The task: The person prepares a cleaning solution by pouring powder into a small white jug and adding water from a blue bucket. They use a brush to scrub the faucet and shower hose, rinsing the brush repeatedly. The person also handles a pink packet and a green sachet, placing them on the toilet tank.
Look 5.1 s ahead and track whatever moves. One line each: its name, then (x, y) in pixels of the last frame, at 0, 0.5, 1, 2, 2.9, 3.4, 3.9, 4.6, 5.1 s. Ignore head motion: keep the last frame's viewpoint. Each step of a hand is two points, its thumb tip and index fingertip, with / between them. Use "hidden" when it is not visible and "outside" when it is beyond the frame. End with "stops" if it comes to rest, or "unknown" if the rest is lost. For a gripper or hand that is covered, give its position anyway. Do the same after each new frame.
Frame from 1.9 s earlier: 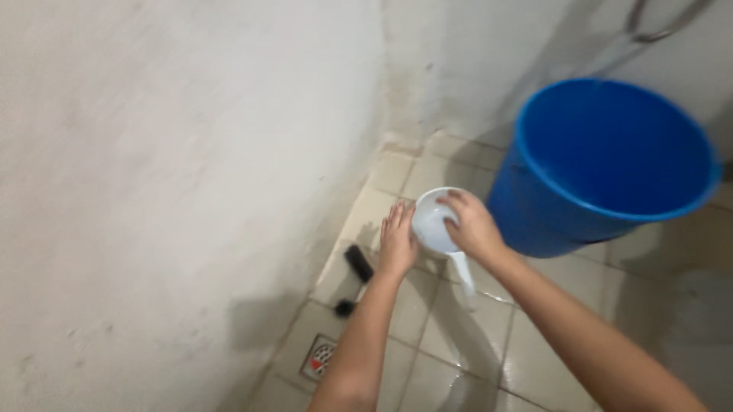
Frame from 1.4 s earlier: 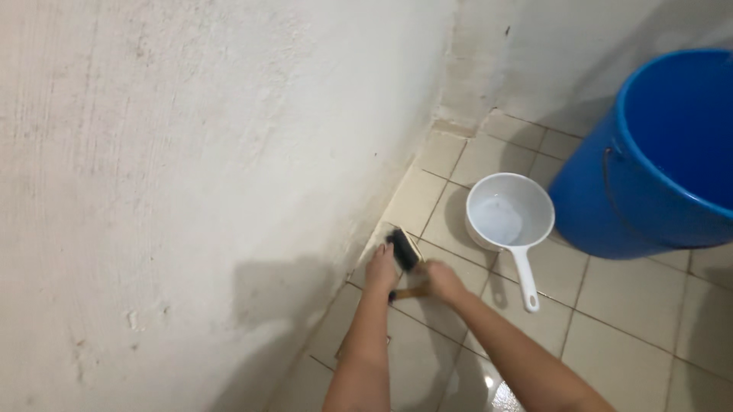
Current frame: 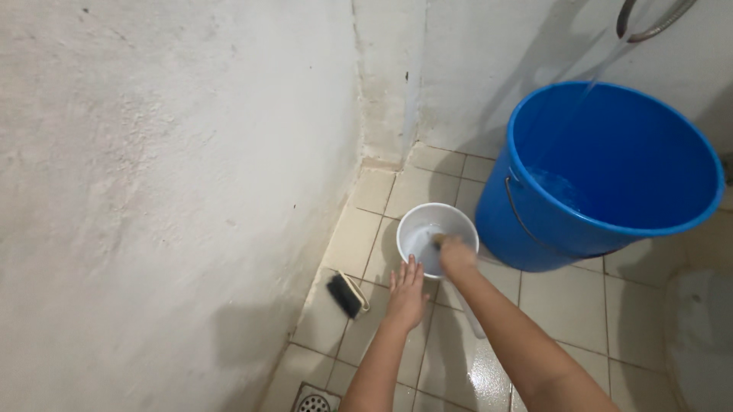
wooden-handled brush: (441, 240) (448, 252) (447, 261) (439, 256) (468, 215) (466, 224) (463, 225) (467, 230) (452, 233)
blue bucket: (598, 174) (598, 174) (598, 174) (598, 174) (598, 174) (598, 174) (607, 177) (651, 176) (651, 176)
left hand: (428, 296)/(418, 263) (430, 295)/(418, 260) (432, 294)/(419, 263) (438, 253)/(437, 239) (466, 222)/(460, 197) (464, 228)/(460, 206) (462, 231)/(458, 210) (463, 236)/(461, 211) (433, 262)/(427, 222)
right hand: (446, 247)/(446, 241) (454, 260)/(444, 256) (456, 261)/(457, 261) (490, 186)/(492, 163) outside (472, 189)/(477, 154) (516, 203)/(501, 180) (574, 206)/(559, 185) (450, 227)/(439, 238)

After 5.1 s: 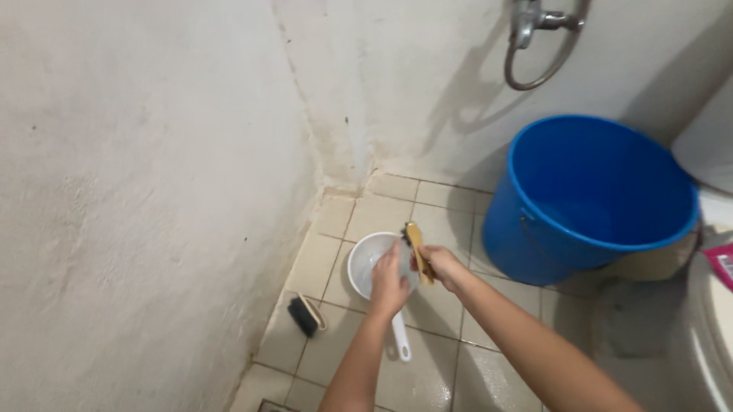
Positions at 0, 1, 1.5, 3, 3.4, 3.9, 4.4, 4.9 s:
large white water dipper: (381, 268) (413, 225) (497, 145) (486, 101) (452, 135) (423, 209) (424, 229) (431, 235)
wooden-handled brush: (418, 252) (425, 230) (462, 187) outside (487, 123) (442, 207) (438, 228) (416, 243)
left hand: (404, 280)/(396, 242) (383, 256)/(374, 231) (420, 193)/(408, 159) (432, 132)/(439, 100) (407, 153)/(414, 121) (391, 223)/(393, 196) (397, 242)/(395, 217) (418, 265)/(399, 248)
right hand: (421, 246)/(412, 256) (434, 237)/(430, 227) (474, 182)/(470, 180) outside (507, 127)/(509, 120) (451, 215)/(450, 209) (444, 235)/(445, 229) (424, 235)/(427, 239)

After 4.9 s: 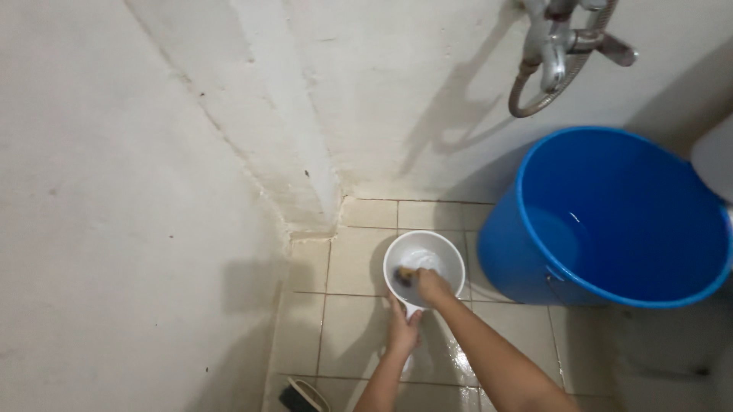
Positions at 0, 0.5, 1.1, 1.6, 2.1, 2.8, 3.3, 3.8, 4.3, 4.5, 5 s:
large white water dipper: (424, 270) (424, 269) (412, 291) stops
wooden-handled brush: (407, 276) (415, 274) (412, 288) outside stops
left hand: (418, 318)/(391, 295) (414, 306)/(387, 282) (399, 300)/(371, 270) (377, 264)/(346, 199) unknown
right hand: (415, 270)/(418, 270) (429, 278)/(421, 266) (413, 277)/(413, 243) (412, 251)/(393, 153) unknown

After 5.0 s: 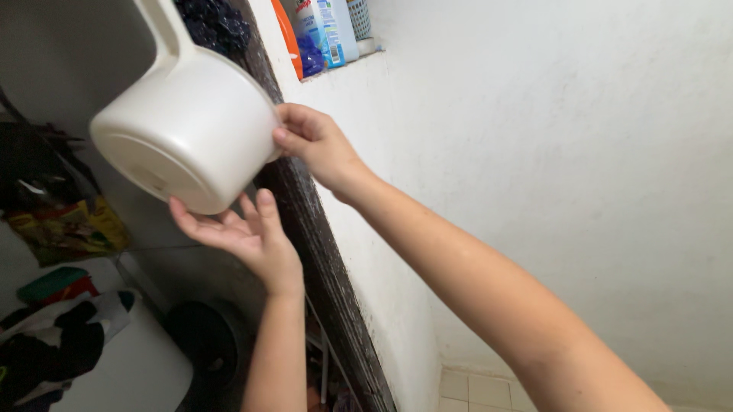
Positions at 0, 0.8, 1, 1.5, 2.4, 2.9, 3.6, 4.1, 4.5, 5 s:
small cream water dipper: (187, 129) (532, 239) (602, 256) outside outside outside outside outside outside outside
left hand: (267, 194)/(179, 204) (467, 220)/(475, 213) (564, 278)/(565, 262) outside (723, 398)/outside outside outside outside outside outside
right hand: (274, 132)/(261, 123) (581, 234)/(569, 232) (662, 264)/(645, 258) outside outside outside outside outside outside outside

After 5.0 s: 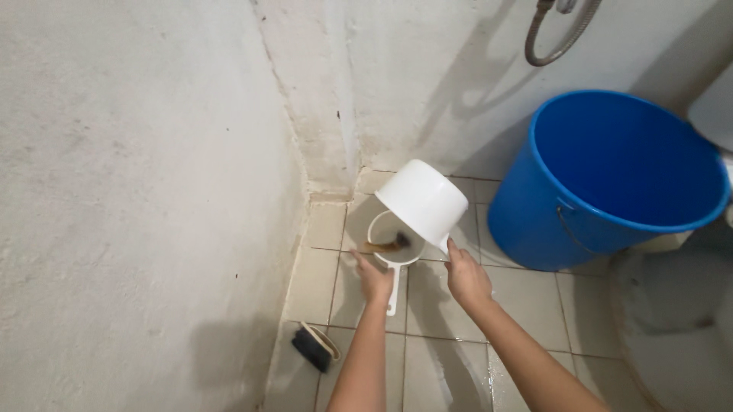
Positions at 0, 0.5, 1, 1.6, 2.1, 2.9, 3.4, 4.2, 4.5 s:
large white water dipper: (421, 201) (471, 169) (678, 127) (572, 185) (696, 105) (477, 194) (461, 206) (498, 153) (646, 101)
left hand: (392, 271)/(351, 254) (399, 244)/(377, 223) (479, 226)/(450, 200) (481, 238)/(462, 207) (462, 240)/(442, 208) (408, 249)/(397, 227) (416, 250)/(404, 226) (421, 242)/(405, 219) (496, 197)/(476, 161)
right hand: (448, 265)/(451, 241) (471, 248)/(460, 238) (657, 201)/(656, 189) (579, 215)/(578, 214) (709, 156)/(693, 163) (496, 244)/(502, 218) (480, 259)/(481, 238) (529, 223)/(527, 202) (665, 188)/(648, 168)

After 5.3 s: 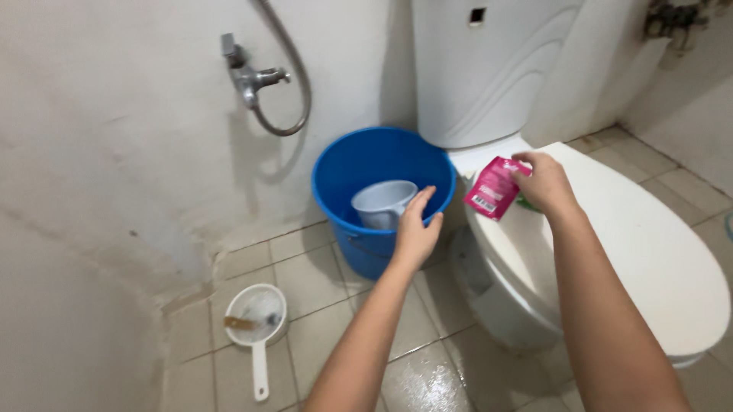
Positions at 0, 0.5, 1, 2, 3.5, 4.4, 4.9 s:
pink packet: (497, 188) (489, 189) (385, 189) (248, 284) (288, 329) (273, 324) (264, 309)
left hand: (439, 213)/(432, 187) (479, 209)/(468, 198) (394, 226)/(385, 215) (267, 300)/(273, 308) (292, 316)/(295, 314) (290, 337)/(291, 323) (292, 337)/(285, 318)
right hand: (510, 175)/(517, 158) (497, 206)/(508, 172) (415, 219)/(410, 194) (270, 302)/(266, 293) (294, 314)/(296, 308) (275, 297)/(284, 294) (292, 334)/(287, 326)

